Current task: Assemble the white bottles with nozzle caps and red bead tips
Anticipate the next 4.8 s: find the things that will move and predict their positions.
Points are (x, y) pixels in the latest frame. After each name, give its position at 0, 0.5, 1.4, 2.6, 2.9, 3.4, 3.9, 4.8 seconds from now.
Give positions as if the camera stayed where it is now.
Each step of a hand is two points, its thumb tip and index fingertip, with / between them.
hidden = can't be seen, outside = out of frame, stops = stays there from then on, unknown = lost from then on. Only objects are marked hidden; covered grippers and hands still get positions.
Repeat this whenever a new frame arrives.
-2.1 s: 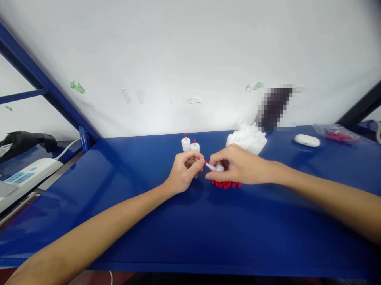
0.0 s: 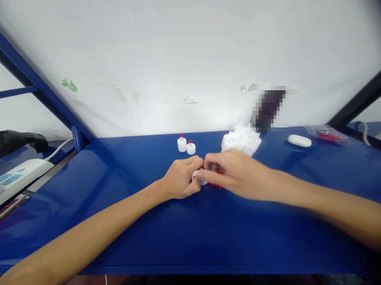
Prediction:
white nozzle cap: (199, 177) (198, 161) (189, 138) (193, 130) (194, 143) (193, 143) (190, 141) (190, 141)
white nozzle cap: hidden (232, 136) (230, 140) (227, 131) (225, 133) (225, 134) (215, 151) (211, 154)
red bead tip: hidden hidden hidden (192, 122) (195, 134) (191, 136) stops
left hand: (204, 177)/(200, 176) (202, 161)/(197, 165) (191, 131)/(186, 134) (189, 136)/(195, 128) (190, 147)/(197, 139) (186, 147)/(194, 143) (194, 168)/(196, 171) (206, 158)/(206, 159)
right hand: (199, 171)/(212, 177) (248, 124)/(249, 130) (234, 137)/(232, 138) (231, 129)/(231, 129) (229, 131)/(230, 131) (228, 132)/(228, 132) (217, 149)/(220, 151) (213, 150)/(211, 153)

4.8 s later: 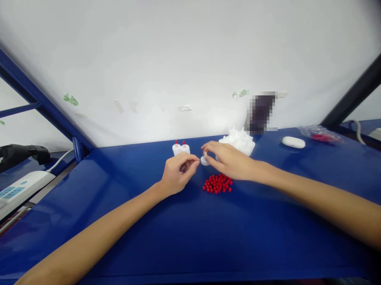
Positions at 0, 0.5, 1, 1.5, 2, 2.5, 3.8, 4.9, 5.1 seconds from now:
white nozzle cap: (205, 160) (201, 166) (204, 167) (194, 165) (196, 164) (201, 168) (196, 161) (193, 158) (193, 158)
white nozzle cap: (221, 151) (221, 151) (221, 151) (221, 151) (221, 151) (221, 151) (225, 205) (224, 214) (219, 201)
left hand: (199, 164)/(200, 165) (193, 155)/(197, 155) (202, 172)/(203, 153) (194, 164)/(195, 161) (197, 164)/(197, 165) (203, 171)/(200, 161) (195, 166)/(199, 161) (204, 194)/(195, 192) (202, 192)/(192, 193)
right hand: (206, 156)/(205, 159) (198, 164)/(198, 169) (200, 160)/(196, 156) (213, 134)/(210, 137) (225, 146)/(226, 143) (224, 147)/(225, 147) (227, 203)/(239, 207) (225, 220)/(214, 211) (223, 202)/(212, 196)

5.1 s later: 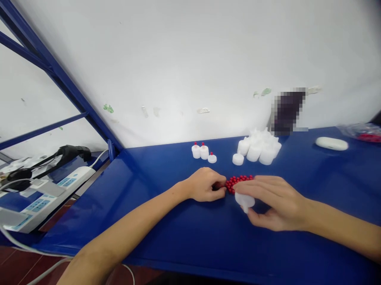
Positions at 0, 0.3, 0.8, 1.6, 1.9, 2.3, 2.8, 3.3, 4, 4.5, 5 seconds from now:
white nozzle cap: (245, 199) (246, 183) (249, 183) (251, 178) (250, 178) (219, 147) (213, 153) (223, 155) (226, 156) (214, 150) (212, 155)
red bead tip: hidden hidden hidden hidden hidden hidden hidden (228, 161) (231, 161) (212, 144) hidden
left hand: (225, 192)/(215, 191) (226, 176)/(219, 182) (230, 177)/(230, 185) (237, 176)/(231, 187) (238, 179)/(234, 187) (210, 145)/(206, 155) (211, 148)/(208, 151) (212, 147)/(211, 146) (225, 159)/(228, 159) (216, 148)/(213, 147) (213, 148)/(212, 149)
right hand: (248, 201)/(238, 194) (245, 186)/(241, 179) (244, 185)/(247, 179) (252, 181)/(240, 170) (248, 185)/(238, 171) (249, 171)/(241, 155) (253, 161)/(251, 165) (251, 165)/(244, 162) (253, 176)/(242, 163) (246, 169)/(238, 156) (246, 170)/(238, 156)

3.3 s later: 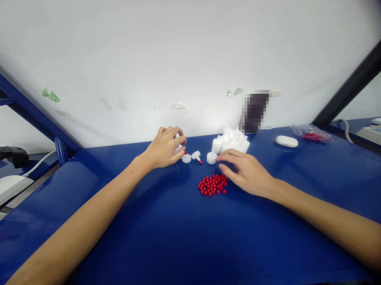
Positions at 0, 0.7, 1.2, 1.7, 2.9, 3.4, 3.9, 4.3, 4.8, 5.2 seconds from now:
white nozzle cap: (196, 156) (198, 157) (186, 151) (185, 156) stops
white nozzle cap: (211, 157) (211, 157) (211, 157) (211, 157) (225, 163) (223, 165) (222, 165) (221, 168) (212, 210) (214, 204)
red bead tip: (201, 162) (203, 162) (184, 144) hidden (183, 150) stops
left hand: (184, 148)/(184, 146) (198, 160)/(201, 159) (188, 148)/(186, 148) (185, 149)/(185, 149) (194, 188)/(200, 187) (194, 189)/(200, 189) (194, 190)/(199, 190) (196, 193)/(193, 194) (203, 174)/(189, 191) (206, 180)/(193, 196)
right hand: (222, 165)/(215, 163) (223, 177)/(213, 164) (217, 169)/(210, 156) (217, 171)/(210, 156) (229, 162)/(222, 159) (225, 165)/(221, 162) (224, 166)/(219, 163) (223, 168)/(220, 165) (218, 206)/(212, 209) (219, 200)/(214, 203)

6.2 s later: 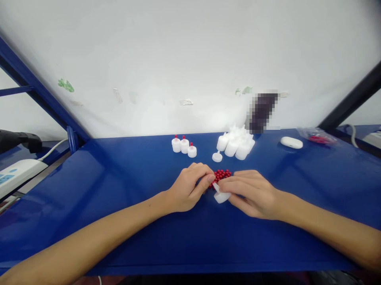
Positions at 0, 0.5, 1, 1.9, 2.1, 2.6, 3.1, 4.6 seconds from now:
white nozzle cap: (221, 196) (226, 202) (229, 238) (204, 165) (190, 137) (191, 144) (192, 147) (191, 147)
white nozzle cap: (217, 157) (217, 157) (217, 157) (217, 157) (217, 157) (217, 157) (217, 157) (224, 183)
red bead tip: (213, 182) (220, 185) (226, 215) (189, 144) (182, 132) (189, 137) (191, 139) (191, 141)
left hand: (214, 176)/(213, 185) (225, 209)/(218, 190) (224, 244)/(219, 221) (203, 162)/(196, 176) (194, 133)/(184, 142) (193, 143)/(190, 142) (194, 144)/(193, 142) (213, 167)/(211, 170)
right hand: (228, 193)/(221, 194) (229, 195)/(218, 182) (235, 232)/(223, 211) (227, 180)/(221, 170) (230, 161)/(225, 155) (227, 162)/(224, 156) (225, 164)/(218, 159) (232, 183)/(218, 186)

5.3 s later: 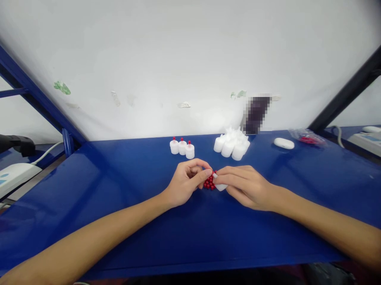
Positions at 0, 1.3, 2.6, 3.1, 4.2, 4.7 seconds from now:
white nozzle cap: (220, 184) (224, 209) (177, 158) stops
white nozzle cap: hidden hidden (240, 146) (241, 147) (229, 172) (222, 174)
red bead tip: (213, 172) (219, 195) (175, 154) hidden (175, 151) (175, 151)
left hand: (214, 170)/(212, 173) (229, 220)/(221, 196) (179, 162)/(179, 158) (174, 159)/(179, 154) (198, 183)/(205, 184) (199, 185)/(204, 186)
right hand: (228, 184)/(213, 185) (230, 207)/(208, 185) (239, 152)/(237, 145) (240, 150)/(237, 146) (230, 174)/(223, 172) (225, 176)/(217, 175)

